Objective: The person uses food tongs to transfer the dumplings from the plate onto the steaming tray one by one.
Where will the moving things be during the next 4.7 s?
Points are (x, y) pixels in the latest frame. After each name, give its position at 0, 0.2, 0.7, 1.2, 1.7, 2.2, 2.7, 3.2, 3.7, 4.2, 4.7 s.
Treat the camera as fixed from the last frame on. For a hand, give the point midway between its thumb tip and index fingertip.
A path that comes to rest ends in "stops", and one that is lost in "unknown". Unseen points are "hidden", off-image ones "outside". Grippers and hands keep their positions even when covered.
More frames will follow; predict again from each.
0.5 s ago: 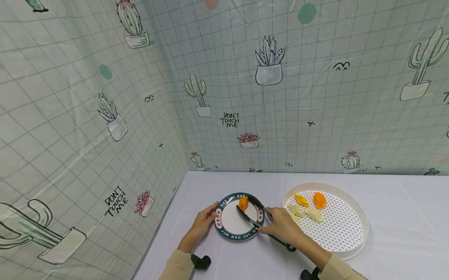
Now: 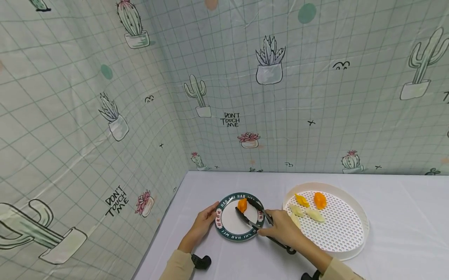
black and steel food tongs: (267, 226) (268, 226) (279, 229) (300, 234) (330, 240) (351, 254) (356, 253) (359, 253) (354, 249) (330, 247) (296, 251)
orange dumpling: (242, 205) (242, 205) (248, 205) (264, 205) (289, 206) (306, 219) (310, 224) (311, 226) (308, 229) stops
right hand: (261, 219) (262, 219) (272, 223) (291, 226) (321, 232) (343, 242) (349, 244) (349, 243) (345, 239) (321, 235) (288, 238)

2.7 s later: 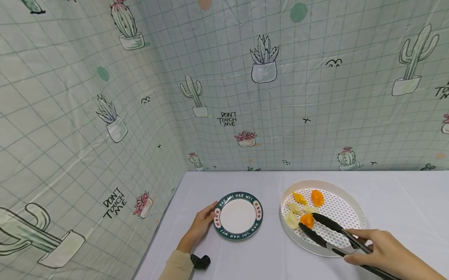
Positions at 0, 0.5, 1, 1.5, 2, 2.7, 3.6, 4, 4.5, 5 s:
black and steel food tongs: (352, 249) (355, 249) (350, 245) (327, 243) (294, 248) (265, 243) (258, 245) stops
right hand: (345, 240) (345, 239) (342, 235) (318, 232) (285, 235) (262, 235) (260, 243) (260, 243) (261, 234) (279, 224)

